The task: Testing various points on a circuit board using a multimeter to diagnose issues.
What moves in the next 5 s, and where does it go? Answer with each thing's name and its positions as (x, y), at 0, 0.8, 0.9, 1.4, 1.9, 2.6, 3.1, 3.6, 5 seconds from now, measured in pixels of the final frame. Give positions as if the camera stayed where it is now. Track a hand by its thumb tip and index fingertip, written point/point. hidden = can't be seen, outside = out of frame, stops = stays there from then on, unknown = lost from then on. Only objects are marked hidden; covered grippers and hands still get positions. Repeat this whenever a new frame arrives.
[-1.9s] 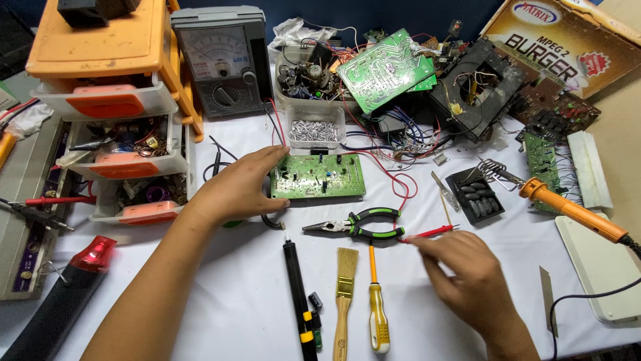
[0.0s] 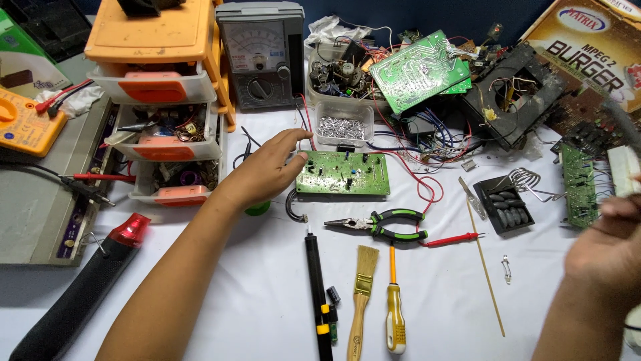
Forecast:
orange soldering iron: (635, 142) (487, 175) (488, 176) (494, 179) (490, 177) (484, 178) (483, 179) (486, 176) (478, 176)
green solder spool: (257, 208) (257, 208) (257, 208) (257, 208) (263, 206) (260, 208) (266, 202) (282, 163) (279, 150)
left hand: (305, 155)/(312, 136) (301, 154)/(308, 131) (301, 155)/(305, 126) (278, 189)/(285, 166) (268, 207)/(273, 188) (266, 212)/(269, 194) (274, 183)/(275, 187) (285, 172)/(273, 147) (287, 168)/(274, 139)
right hand: outside/(631, 180) (495, 168)/(485, 166) (496, 169)/(486, 167) (498, 168)/(482, 165) (496, 170)/(477, 166) (490, 169)/(473, 166) (488, 171)/(468, 167) (494, 170)/(474, 167) (488, 175)/(475, 173)

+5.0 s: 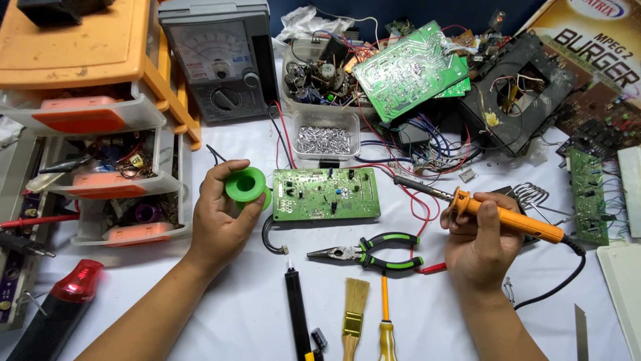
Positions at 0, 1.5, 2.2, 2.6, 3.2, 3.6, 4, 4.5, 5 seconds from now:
orange soldering iron: (484, 212) (479, 209) (471, 215) (463, 224) (486, 216) (620, 161) outside outside (610, 224)
green solder spool: (246, 188) (261, 196) (249, 200) (243, 201) (233, 209) (229, 209) (233, 209) (239, 211) (230, 215)
left hand: (262, 198)/(245, 165) (278, 213)/(271, 177) (274, 203)/(263, 172) (269, 200)/(262, 177) (265, 200)/(260, 184) (259, 196)/(254, 185) (259, 196)/(254, 187) (258, 195)/(254, 189) (259, 200)/(258, 191)
right hand: (493, 201)/(479, 196) (487, 208)/(482, 203) (478, 211)/(472, 207) (471, 218)/(466, 213) (500, 205)/(491, 205) (622, 182)/(596, 192) outside outside (627, 214)/(615, 215)

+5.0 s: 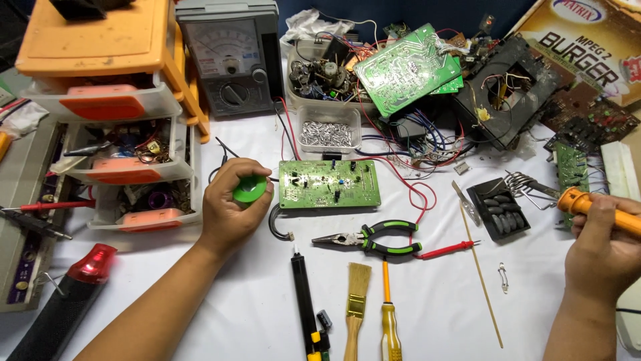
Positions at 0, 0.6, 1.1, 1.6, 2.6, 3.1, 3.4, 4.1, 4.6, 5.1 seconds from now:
orange soldering iron: (593, 208) (590, 220) (585, 219) stops
green solder spool: (249, 189) (249, 192) (245, 214) (238, 240) stops
black multimeter probe: (224, 158) (224, 158) (224, 158) (224, 158) (224, 158) (224, 158) (224, 158) hidden hidden (250, 126)
left hand: (269, 186)/(268, 177) (270, 187)/(267, 177) (269, 215)/(266, 200) (252, 239)/(258, 223) (260, 247)/(267, 232) (268, 264)/(286, 256) (246, 225)/(251, 202) (228, 180)/(240, 144) (222, 155)/(231, 118) (255, 119)/(251, 109)
right hand: (608, 199)/(597, 201) (584, 217)/(591, 206) (529, 269)/(536, 270) (352, 294)/(344, 295) (343, 289)/(325, 285) (369, 246)/(362, 238) (366, 248)/(368, 230) (437, 199)/(436, 194) (447, 212)/(445, 209) (456, 260)/(452, 258)

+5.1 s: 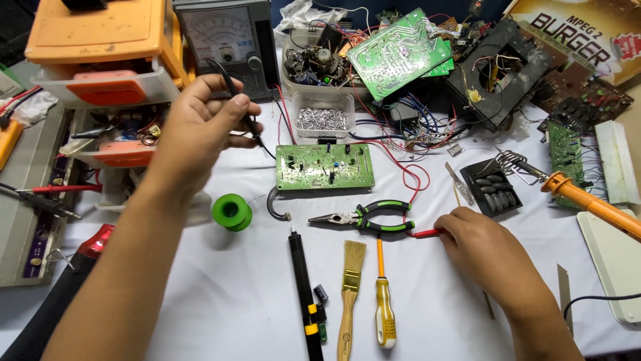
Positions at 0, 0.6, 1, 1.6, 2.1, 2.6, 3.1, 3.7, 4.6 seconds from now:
black multimeter probe: (240, 105) (250, 125) (254, 127) (256, 126) (268, 132) (270, 133) stops
red multimeter probe: (431, 234) (456, 179) (394, 119) (386, 128) (379, 132) stops
left hand: (245, 100)/(242, 91) (251, 122)/(247, 116) (264, 133)/(265, 119) (266, 129)/(266, 127) (277, 135)/(279, 136) (280, 138)/(284, 142) stops
right hand: (446, 237)/(443, 235) (459, 188)/(455, 181) (395, 128)/(400, 121) (394, 140)/(394, 136) (382, 144)/(381, 141) (380, 144)/(379, 142) (380, 146)/(379, 143) (380, 146)/(379, 144) (380, 148)/(379, 148)

